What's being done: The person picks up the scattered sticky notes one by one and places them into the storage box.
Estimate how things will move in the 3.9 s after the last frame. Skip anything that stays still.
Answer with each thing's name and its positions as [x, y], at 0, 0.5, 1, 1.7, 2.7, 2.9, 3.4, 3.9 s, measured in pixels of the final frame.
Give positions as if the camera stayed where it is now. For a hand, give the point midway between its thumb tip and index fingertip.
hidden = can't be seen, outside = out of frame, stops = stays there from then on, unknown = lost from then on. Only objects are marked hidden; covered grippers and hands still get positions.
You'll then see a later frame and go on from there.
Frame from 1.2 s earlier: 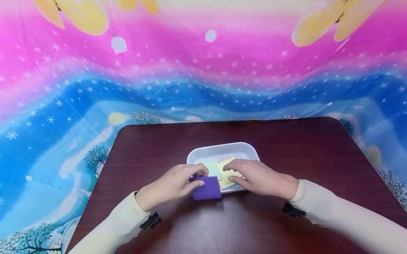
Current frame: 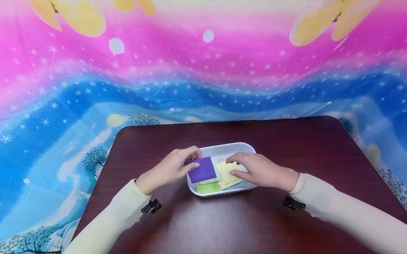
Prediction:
purple sticky note pad: [202, 170] [203, 170] [204, 170] [206, 172] [208, 176] stops
left hand: [202, 163] [204, 162] [206, 163] [208, 164] [210, 169] [210, 168] [213, 170] [214, 169]

